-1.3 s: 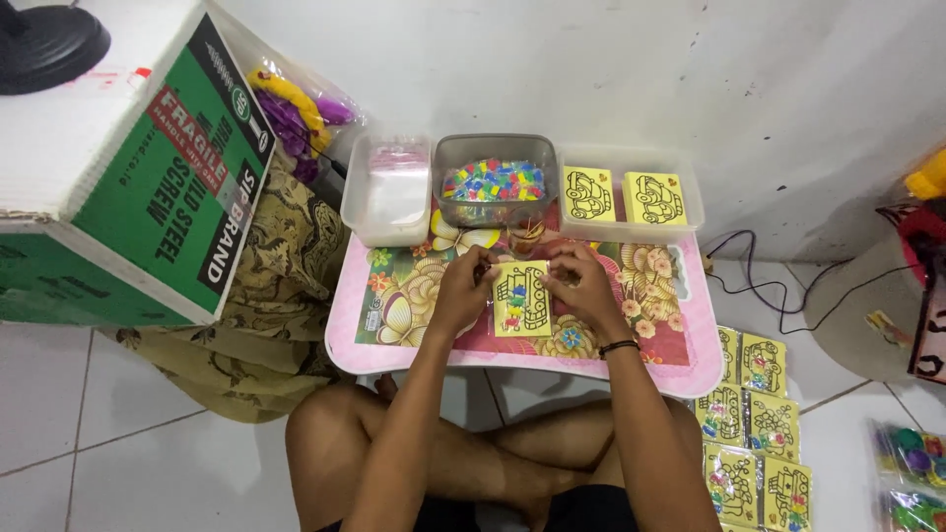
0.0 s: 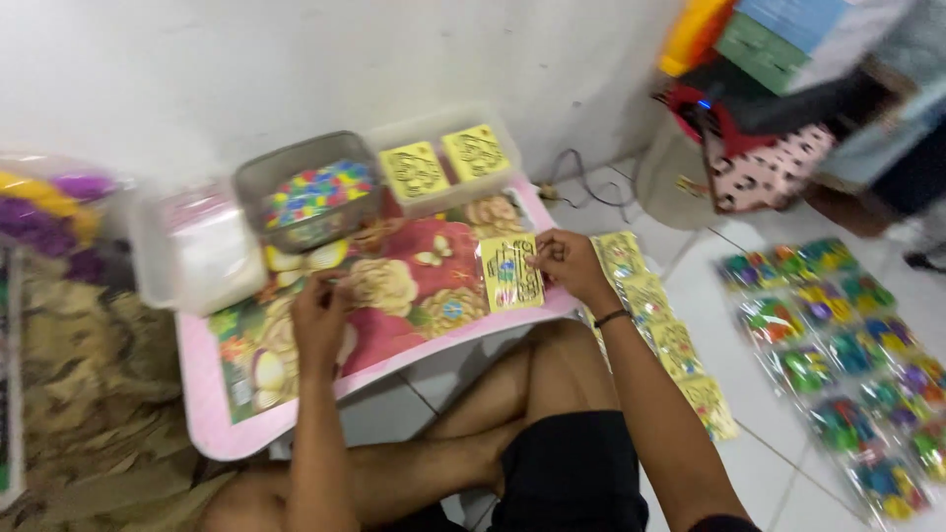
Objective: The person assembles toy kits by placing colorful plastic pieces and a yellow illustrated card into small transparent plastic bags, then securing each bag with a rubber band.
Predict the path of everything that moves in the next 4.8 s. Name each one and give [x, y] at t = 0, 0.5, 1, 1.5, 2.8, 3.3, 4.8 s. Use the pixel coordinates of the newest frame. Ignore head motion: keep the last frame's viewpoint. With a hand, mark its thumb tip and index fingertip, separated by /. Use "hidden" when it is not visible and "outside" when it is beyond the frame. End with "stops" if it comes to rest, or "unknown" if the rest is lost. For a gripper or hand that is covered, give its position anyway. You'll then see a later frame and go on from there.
clear bag with yellow illustrated card and colorful pieces: [511, 272] [646, 257] [664, 290] [669, 329] [681, 331] [660, 318] [625, 289]
left hand: [343, 288]/[346, 276] [354, 276]/[355, 272] [336, 290]/[337, 283] [335, 292]/[332, 286] [325, 296]/[323, 289] stops
right hand: [532, 262]/[536, 249] [669, 247]/[674, 246] [688, 281]/[687, 280] [687, 312]/[684, 309] [702, 320]/[699, 317] [678, 303]/[675, 303] [612, 298]/[614, 276]

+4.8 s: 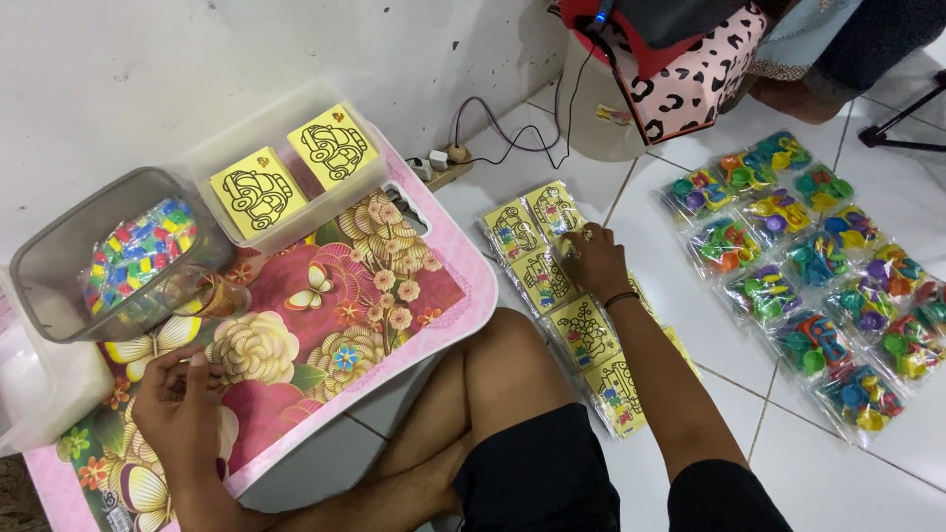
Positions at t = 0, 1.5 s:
right hand: [567, 264]/[567, 238] [579, 261]/[595, 221]

